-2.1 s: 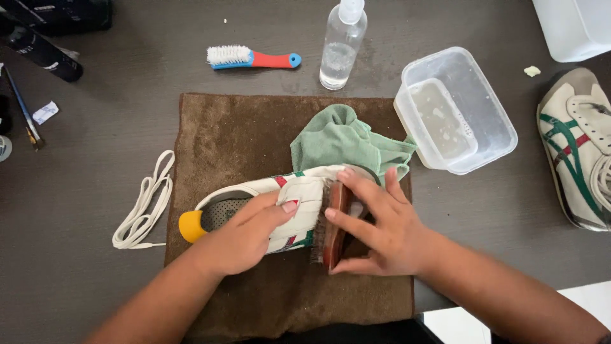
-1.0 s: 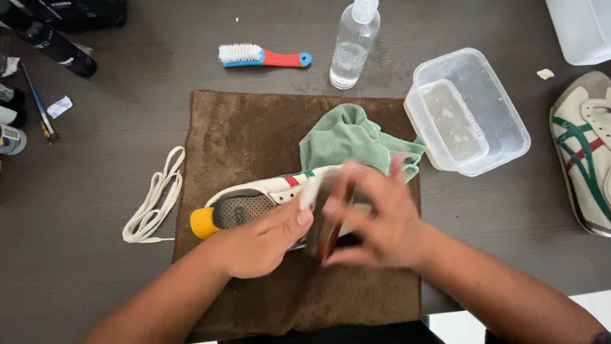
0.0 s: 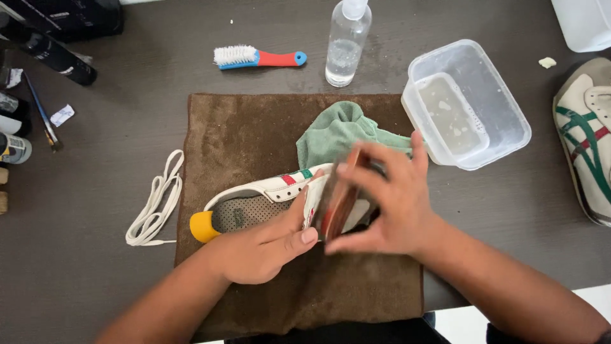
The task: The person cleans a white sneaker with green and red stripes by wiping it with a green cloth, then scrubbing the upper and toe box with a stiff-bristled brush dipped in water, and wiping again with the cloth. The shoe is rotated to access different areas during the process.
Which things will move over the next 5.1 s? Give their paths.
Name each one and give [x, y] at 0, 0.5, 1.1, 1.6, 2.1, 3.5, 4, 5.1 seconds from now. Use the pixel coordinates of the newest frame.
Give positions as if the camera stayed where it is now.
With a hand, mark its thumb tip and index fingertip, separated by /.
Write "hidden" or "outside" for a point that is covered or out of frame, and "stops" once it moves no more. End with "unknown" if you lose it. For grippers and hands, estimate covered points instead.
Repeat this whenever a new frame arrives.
white striped sneaker with yellow heel tab: [286, 207] [288, 204] [287, 204] [288, 205] [289, 205] [298, 220] [288, 224] [294, 220]
wooden shoe brush: [339, 196] [328, 236] [325, 248] [333, 217] [325, 235] [358, 246] [340, 254] [353, 199]
left hand: [315, 232]/[331, 174] [317, 238]/[319, 172] [315, 246]/[315, 175] [317, 246]/[316, 175] [303, 237]/[344, 245] [317, 220]/[318, 217] [328, 215]/[354, 188] [314, 226]/[332, 178]
right hand: [323, 258]/[336, 167] [316, 294]/[315, 214] [322, 303]/[320, 222] [322, 268]/[336, 191] [330, 276]/[326, 228] [355, 295]/[367, 244] [341, 294]/[331, 260] [339, 252]/[359, 173]

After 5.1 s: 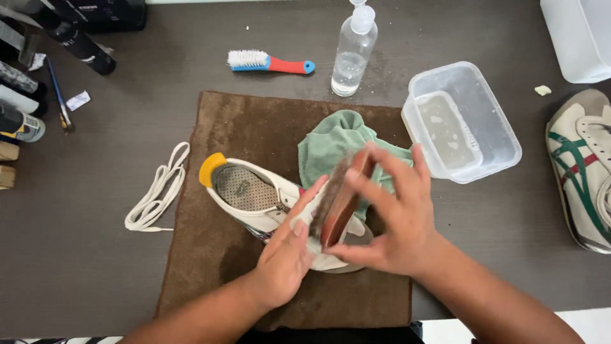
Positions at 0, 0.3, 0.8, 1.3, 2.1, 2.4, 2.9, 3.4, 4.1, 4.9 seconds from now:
wooden shoe brush: [344, 199] [337, 206] [316, 244] [342, 203] [331, 229] [334, 226] [313, 250] [329, 206] [313, 246] [335, 216]
left hand: [304, 221]/[326, 180] [299, 238]/[328, 182] [296, 219]/[320, 177] [298, 207]/[319, 175] [288, 205]/[316, 176] [295, 209]/[322, 175] [282, 196]/[324, 174] [306, 216]/[322, 172] [303, 217]/[317, 175] [294, 207]/[313, 170]
right hand: [327, 250]/[350, 174] [326, 258]/[335, 178] [310, 291]/[304, 231] [325, 256]/[341, 183] [325, 284]/[332, 203] [330, 284]/[339, 200] [316, 313]/[319, 220] [321, 266]/[338, 176] [309, 315]/[315, 218] [325, 268]/[339, 192]

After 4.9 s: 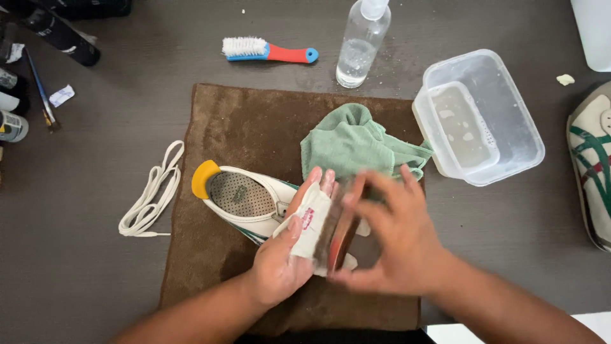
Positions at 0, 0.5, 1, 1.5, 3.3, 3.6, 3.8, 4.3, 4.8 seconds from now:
white striped sneaker with yellow heel tab: [286, 218] [285, 219] [283, 220] [283, 223] [287, 222] [291, 220] [289, 223] [292, 230] [292, 221]
wooden shoe brush: [341, 225] [341, 239] [335, 254] [345, 242] [323, 265] [318, 273] [328, 265] [346, 211] [327, 263]
left hand: [297, 219]/[317, 175] [294, 223]/[317, 179] [293, 225]/[318, 182] [297, 228]/[323, 185] [288, 233]/[338, 187] [291, 234]/[346, 188] [305, 260]/[345, 203] [303, 266]/[344, 186] [306, 232]/[330, 183]
right hand: [330, 278]/[346, 200] [331, 292]/[341, 215] [328, 308]/[328, 231] [331, 287]/[332, 211] [323, 305]/[319, 241] [320, 311]/[307, 256] [324, 300]/[326, 228] [326, 270]/[335, 206] [322, 304]/[321, 239]

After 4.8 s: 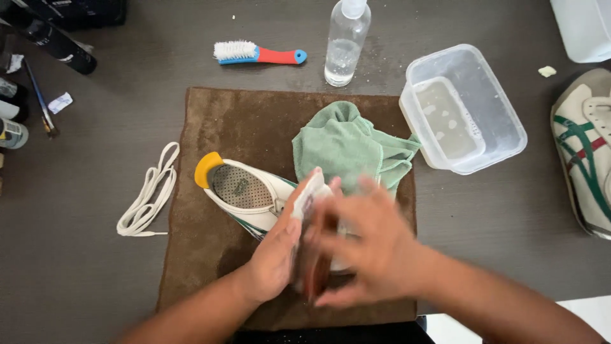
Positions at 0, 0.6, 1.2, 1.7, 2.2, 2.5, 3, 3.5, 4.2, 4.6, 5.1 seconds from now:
white striped sneaker with yellow heel tab: [284, 212] [284, 212] [282, 212] [280, 214] [274, 221] [280, 220] [280, 216] [280, 218] [281, 213] stops
wooden shoe brush: [317, 250] [333, 239] [347, 213] [365, 178] [249, 117] [245, 122] [252, 121] stops
green cloth: [350, 148] [350, 148] [350, 148] [350, 148] [350, 148] [350, 148] [331, 157] [262, 238] [321, 233] [361, 260] [322, 258]
left hand: [297, 221]/[321, 176] [288, 208]/[313, 169] [284, 207]/[312, 167] [292, 213]/[323, 176] [286, 227]/[325, 190] [284, 217]/[323, 185] [271, 203]/[316, 178] [273, 200]/[315, 183] [279, 191]/[319, 176] [272, 194]/[319, 176] [268, 197]/[316, 177]
right hand: [315, 292]/[312, 229] [325, 287]/[329, 217] [327, 273]/[339, 198] [352, 226]/[374, 146] [248, 157]/[259, 88] [256, 159]/[261, 82] [355, 148]/[339, 121] [279, 262]/[268, 178] [332, 276]/[310, 230] [395, 275]/[381, 229] [330, 276]/[321, 260]

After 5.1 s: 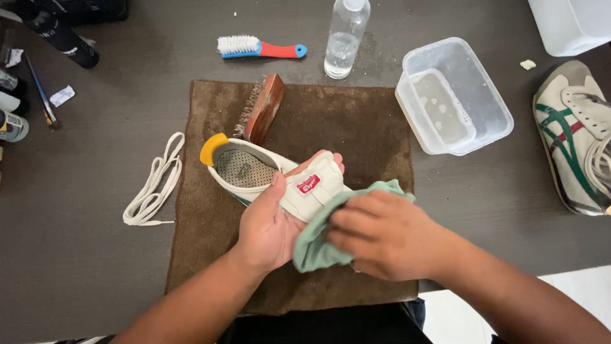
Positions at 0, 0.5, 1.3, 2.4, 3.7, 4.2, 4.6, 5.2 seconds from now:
green cloth: [339, 225] [387, 176] [373, 206] [331, 238] [352, 188] [350, 222] [307, 243] [319, 246]
left hand: [280, 177]/[324, 159] [280, 174]/[326, 155] [278, 176]/[318, 152] [276, 162]/[316, 147] [276, 163]/[317, 147] [338, 151]/[348, 162] [352, 136]/[326, 170] [330, 144]/[360, 158]
right hand: [342, 249]/[332, 235] [402, 198]/[393, 179] [317, 261]/[343, 192] [336, 275]/[318, 261] [357, 216]/[351, 212] [315, 250]/[307, 241] [314, 280]/[302, 274] [324, 281]/[302, 258]

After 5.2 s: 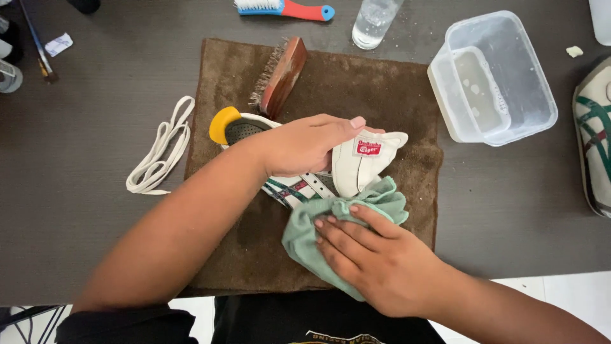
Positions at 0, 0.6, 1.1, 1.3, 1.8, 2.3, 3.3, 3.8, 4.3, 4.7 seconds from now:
white striped sneaker with yellow heel tab: [307, 177] [303, 172] [302, 175] [301, 175] [305, 170] [308, 170] [310, 163] [311, 163] [328, 164] [314, 163]
green cloth: [342, 232] [356, 208] [359, 215] [373, 222] [403, 166] [389, 104] [459, 126] [407, 144] [376, 90] [375, 120]
left hand: [363, 122]/[389, 141] [360, 121]/[349, 157] [357, 127]/[386, 138] [357, 122]/[388, 139] [349, 116]/[387, 130] [344, 124]/[375, 135] [326, 99]/[358, 108] [327, 111]/[363, 115] [395, 215]/[427, 177] [373, 217]/[404, 177]
right hand: [345, 268]/[320, 242] [351, 238]/[328, 208] [362, 252]/[334, 227] [385, 264]/[363, 240] [379, 210]/[394, 142] [396, 109]/[392, 67] [437, 133]/[471, 98] [396, 159]/[399, 126] [361, 103]/[372, 46] [266, 108]/[280, 36]

